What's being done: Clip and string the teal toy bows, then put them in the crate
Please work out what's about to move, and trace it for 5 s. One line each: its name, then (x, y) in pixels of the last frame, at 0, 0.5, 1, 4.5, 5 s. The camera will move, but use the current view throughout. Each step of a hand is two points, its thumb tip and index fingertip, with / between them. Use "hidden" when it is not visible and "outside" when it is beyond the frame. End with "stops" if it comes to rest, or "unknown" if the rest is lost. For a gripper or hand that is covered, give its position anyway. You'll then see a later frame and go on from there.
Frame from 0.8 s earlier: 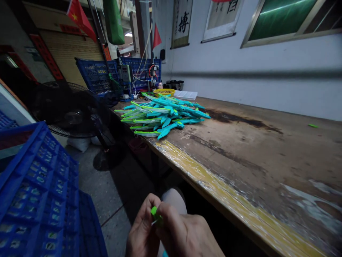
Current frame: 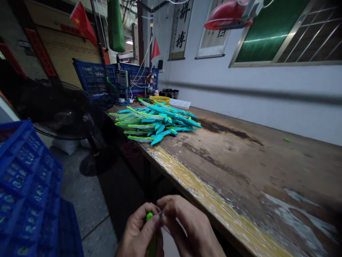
teal and green toy bow: (152, 234) (157, 241) (152, 239) (142, 103) (138, 106)
white bow string: (165, 228) (175, 243) (171, 248) hidden hidden
right hand: (167, 212)/(165, 220) (161, 223)/(170, 228) (170, 229)/(167, 240) (164, 103)/(166, 103) (147, 113)/(147, 110)

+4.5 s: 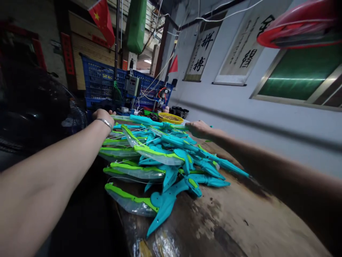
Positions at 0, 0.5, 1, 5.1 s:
teal and green toy bow: (147, 121) (140, 126) (151, 127) hidden
left hand: (100, 103)/(101, 106) (96, 103)/(97, 105) (116, 111)/(114, 111) unknown
right hand: (181, 130)/(184, 130) (152, 142)/(153, 137) (136, 148)/(139, 143) unknown

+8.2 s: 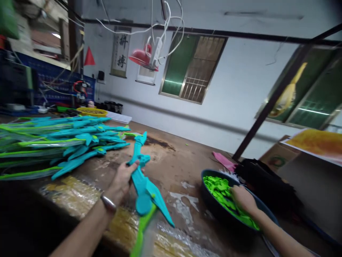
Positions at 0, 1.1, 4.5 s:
teal and green toy bow: (138, 170) (137, 221) outside
left hand: (139, 159)/(137, 160) (139, 251)/(140, 213) outside
right hand: (220, 185)/(224, 188) (148, 243)/(143, 242) outside

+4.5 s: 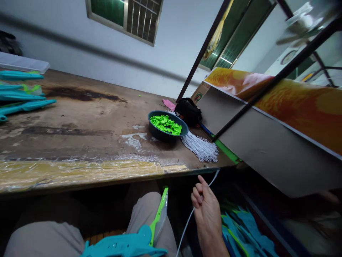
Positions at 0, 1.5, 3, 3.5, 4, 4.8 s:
teal and green toy bow: (122, 246) (164, 223) outside outside outside hidden
white bow string: (192, 212) (180, 204) (22, 256) outside outside hidden
left hand: (157, 233)/(151, 234) (180, 200)/(176, 195) outside outside unknown
right hand: (201, 179)/(198, 176) (186, 206)/(180, 210) unknown

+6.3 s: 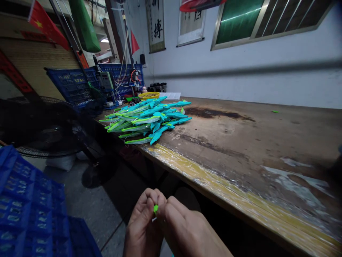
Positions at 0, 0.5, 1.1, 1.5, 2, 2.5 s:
teal and green toy bow: (156, 211) (166, 219) (178, 229) (183, 225) (191, 227) (195, 231)
white bow string: (154, 219) (172, 223) (194, 227) (199, 229) (209, 233) (213, 233)
left hand: (153, 199)/(155, 208) (170, 194)/(172, 197) (181, 201)/(179, 206) (184, 200)/(184, 204) (192, 203)/(186, 210) (200, 203)/(196, 210)
right hand: (159, 215)/(153, 215) (178, 207)/(167, 203) (186, 204)/(184, 211) (181, 197)/(188, 202) (200, 206)/(199, 214) (203, 205)/(204, 210)

